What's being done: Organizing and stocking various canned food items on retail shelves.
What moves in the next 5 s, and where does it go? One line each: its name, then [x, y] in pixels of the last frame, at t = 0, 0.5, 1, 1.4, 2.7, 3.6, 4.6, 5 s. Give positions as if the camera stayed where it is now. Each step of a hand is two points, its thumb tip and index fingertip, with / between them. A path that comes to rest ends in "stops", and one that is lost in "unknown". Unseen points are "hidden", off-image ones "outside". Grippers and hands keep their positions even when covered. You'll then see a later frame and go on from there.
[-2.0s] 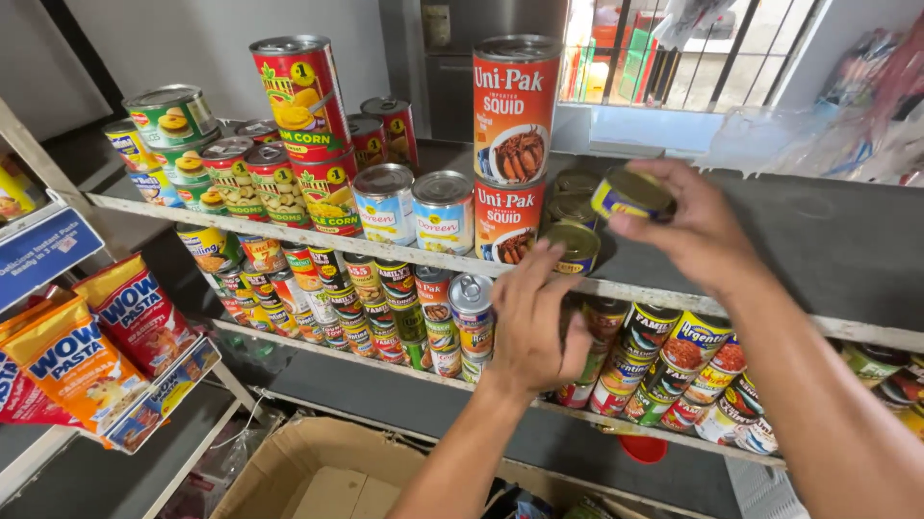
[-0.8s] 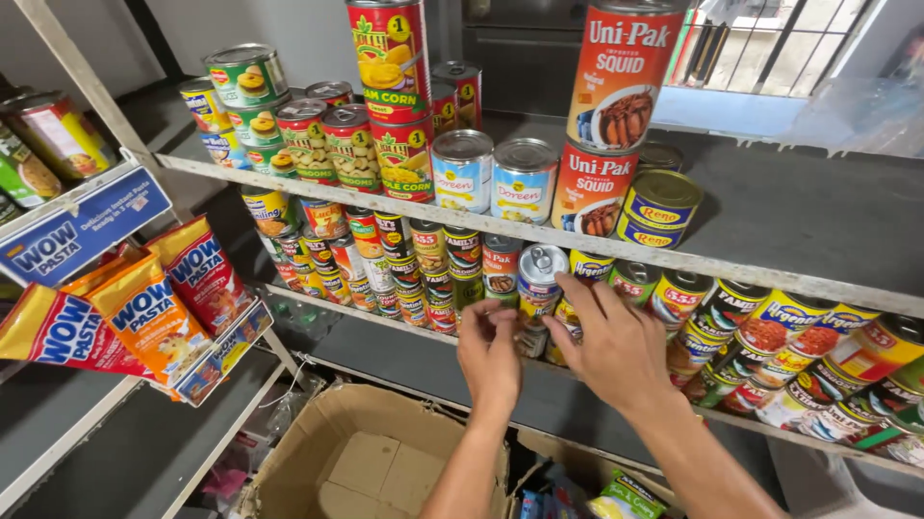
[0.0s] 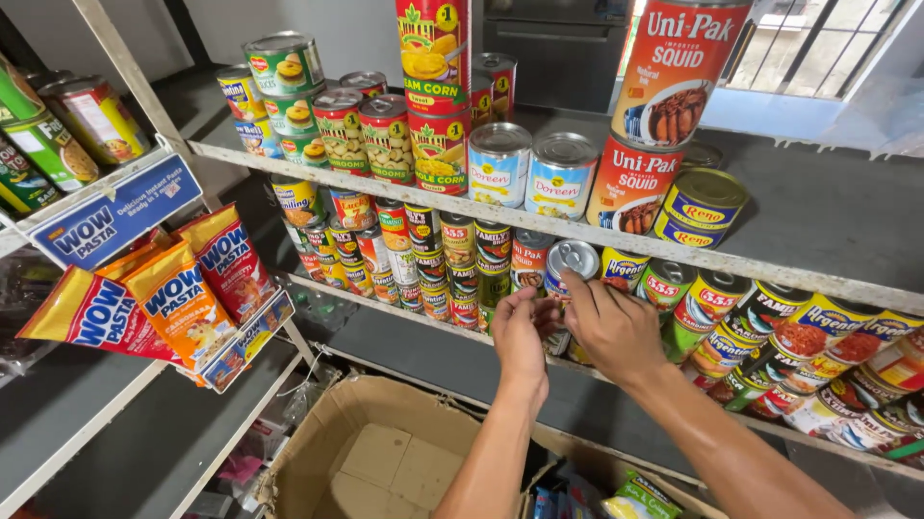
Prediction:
blue Vienna sausage can: [570, 270] [572, 336] [565, 385] [554, 420] [774, 225] [763, 228] stops
left hand: [528, 303]/[534, 294] [530, 341]/[541, 312] [523, 404]/[553, 360] [552, 493]/[502, 398] [780, 274]/[787, 249] [769, 324]/[784, 272] outside outside
right hand: [570, 308]/[567, 272] [573, 373]/[586, 321] [600, 448]/[580, 356] [616, 442]/[571, 398] [799, 262]/[812, 196] [785, 272]/[771, 212] outside outside

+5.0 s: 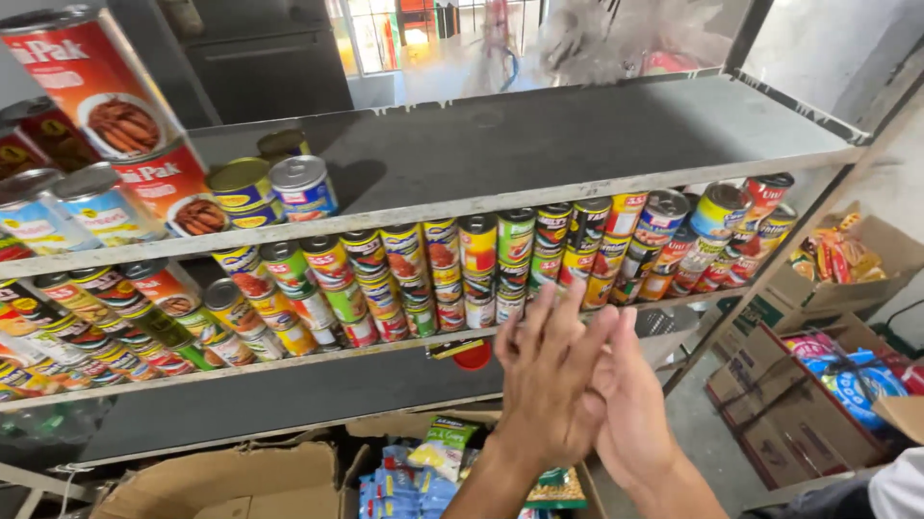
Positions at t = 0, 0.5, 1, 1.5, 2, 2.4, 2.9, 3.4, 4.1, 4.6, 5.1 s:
Cow Bell condensed milk can: [719, 211] [719, 211] [732, 217] [739, 216] [766, 238] [720, 279] [717, 272] [658, 280] [464, 272] [305, 299] [277, 307]
blue Vienna sausage can: [661, 218] [661, 218] [661, 218] [661, 218] [661, 218] [661, 218] [661, 218] [672, 220] [540, 205] [312, 125] [323, 130]
left hand: [606, 395]/[610, 317] [750, 267]/[728, 237] [790, 227]/[730, 197] [788, 234]/[743, 199] [798, 276]/[755, 213] [785, 271]/[757, 254] [786, 262]/[755, 247] [725, 276]/[693, 260] [514, 270]/[481, 243] [305, 301]/[286, 276] [261, 312]/[244, 287]
right hand: [630, 321]/[541, 309] [766, 245]/[785, 228] [775, 242]/[775, 203] [774, 216]/[776, 209] [816, 236]/[816, 227] [809, 231]/[817, 222] [775, 215]/[794, 209] [673, 230]/[696, 183] [514, 227]/[549, 172] [279, 130]/[287, 88] [294, 138]/[297, 102]

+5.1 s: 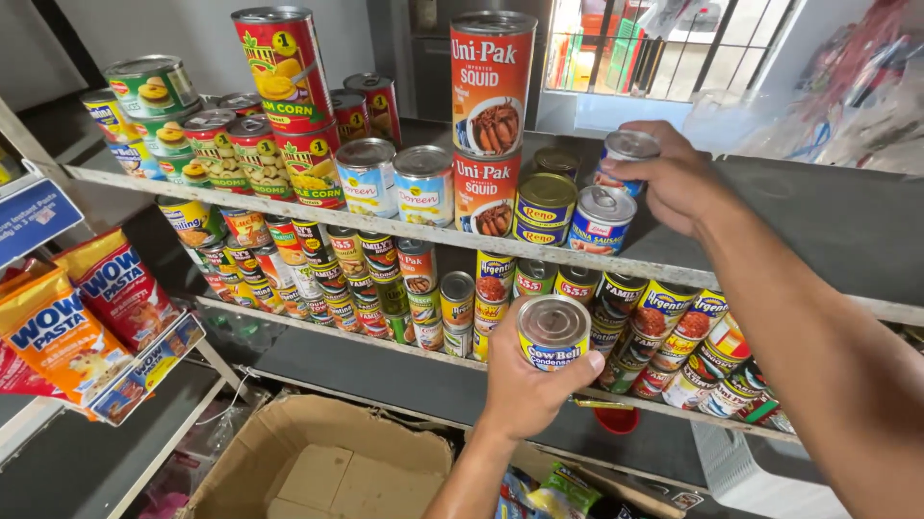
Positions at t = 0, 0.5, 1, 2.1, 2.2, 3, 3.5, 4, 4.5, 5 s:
Cow Bell condensed milk can: [553, 334] [536, 342] [553, 343] [623, 354] [658, 360] outside outside outside outside [799, 465]
blue Vienna sausage can: [625, 161] [608, 183] [600, 180] [605, 191] stops
small orange Uni-Pak squid can: outside outside outside outside outside outside outside outside outside [907, 409]
left hand: [598, 356]/[572, 318] [576, 367]/[554, 327] [591, 368]/[570, 331] [660, 362]/[643, 336] [697, 366]/[683, 344] outside outside outside outside [722, 401]/[828, 420]
right hand: [613, 168]/[619, 130] [632, 166]/[595, 156] [646, 124]/[593, 155] [720, 225]/[716, 222] [779, 249]/[776, 250] outside outside outside outside outside/[845, 347]

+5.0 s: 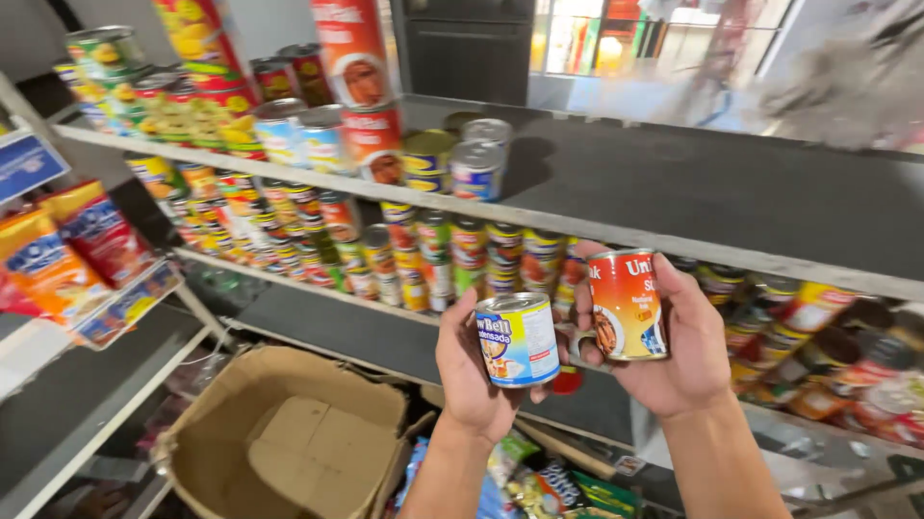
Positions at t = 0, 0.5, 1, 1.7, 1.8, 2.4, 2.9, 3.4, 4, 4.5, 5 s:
Cow Bell condensed milk can: [517, 340] [21, 409] outside outside outside outside outside outside outside outside outside
small orange Uni-Pak squid can: [627, 304] [156, 354] outside outside outside outside outside outside [14, 131] [3, 132] outside
small yellow Argentina can: [77, 82] [77, 82] [77, 82] [77, 82] [77, 82] [77, 82] [77, 82] [77, 82] [76, 66] [15, 55] [4, 56]
left hand: [465, 288]/[546, 305] outside/[66, 353] outside outside outside outside [43, 85]/[19, 58] [70, 108]/[45, 72] [59, 74]/[56, 38] [11, 57]/outside [25, 74]/outside
right hand: [664, 258]/[583, 252] [175, 298]/[126, 306] outside outside outside outside outside outside/[5, 62] [12, 123]/[33, 86] [3, 127]/[14, 85] outside/[6, 80]

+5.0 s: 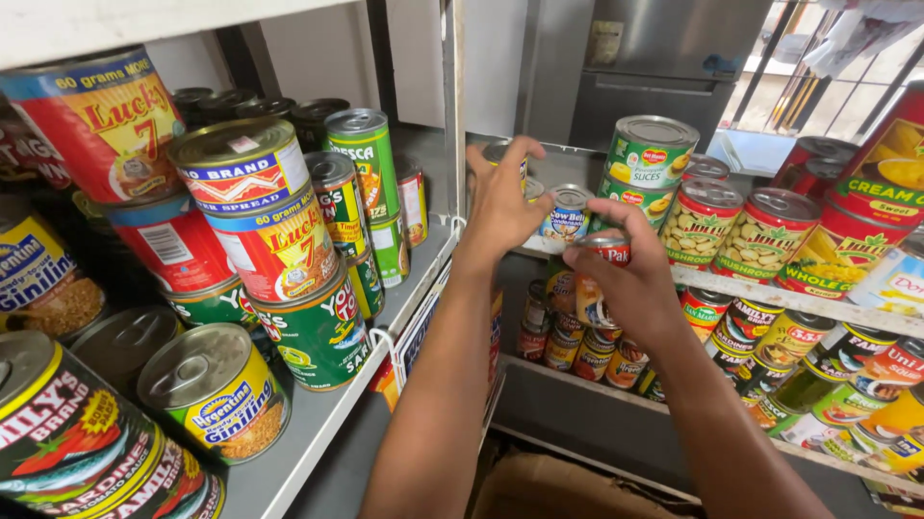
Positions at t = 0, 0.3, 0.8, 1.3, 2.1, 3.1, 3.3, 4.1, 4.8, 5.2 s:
Cow Bell condensed milk can: [531, 195] [531, 195] [531, 172] [555, 179] [577, 173] [577, 173] hidden hidden hidden hidden
small orange Uni-Pak squid can: [602, 277] [609, 268] [643, 221] [680, 223] [686, 235] [670, 251] [690, 261] [705, 290] [439, 429] outside
small yellow Argentina can: [504, 161] [504, 162] [497, 149] [545, 132] [569, 138] [545, 119] [562, 150] [578, 177] stops
left hand: [543, 188]/[536, 151] [528, 212]/[530, 147] [532, 181]/[522, 127] [570, 170]/[564, 122] [574, 172]/[590, 129] [567, 127]/[534, 68] [583, 160]/[569, 110] [596, 204]/[557, 153] outside/[351, 403] unknown
right hand: [571, 255]/[586, 207] [583, 244]/[596, 201] [615, 186]/[635, 150] [652, 187]/[674, 152] [658, 200]/[685, 163] [692, 220]/[667, 172] [713, 231]/[690, 182] [761, 256]/[698, 200] [487, 393]/[410, 358] unknown

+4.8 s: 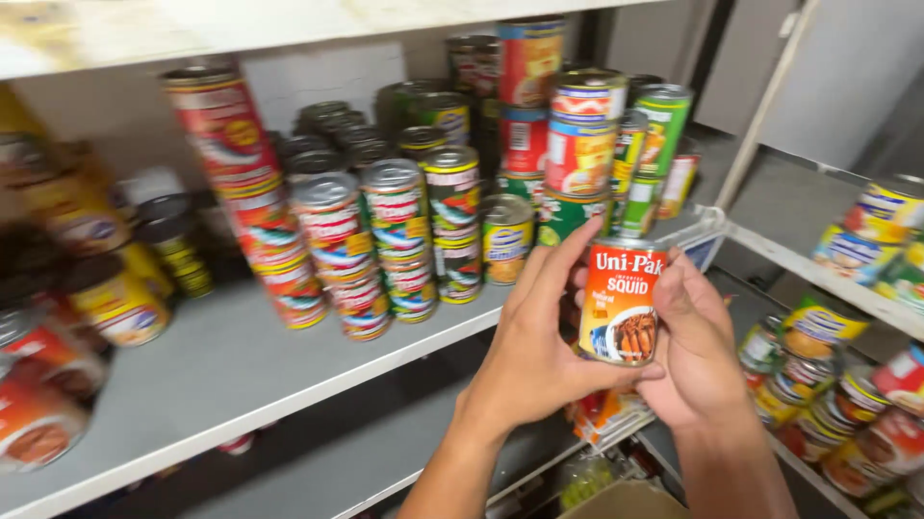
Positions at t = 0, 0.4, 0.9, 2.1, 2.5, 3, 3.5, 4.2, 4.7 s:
small orange Uni-Pak squid can: [622, 304] [379, 361] [89, 447] outside outside outside outside outside hidden
left hand: [656, 377]/[594, 220] [380, 461]/[271, 313] outside outside outside outside outside outside outside
right hand: [675, 269]/[628, 242] [368, 372]/[361, 319] outside/[10, 406] outside outside outside outside/[35, 381] outside outside

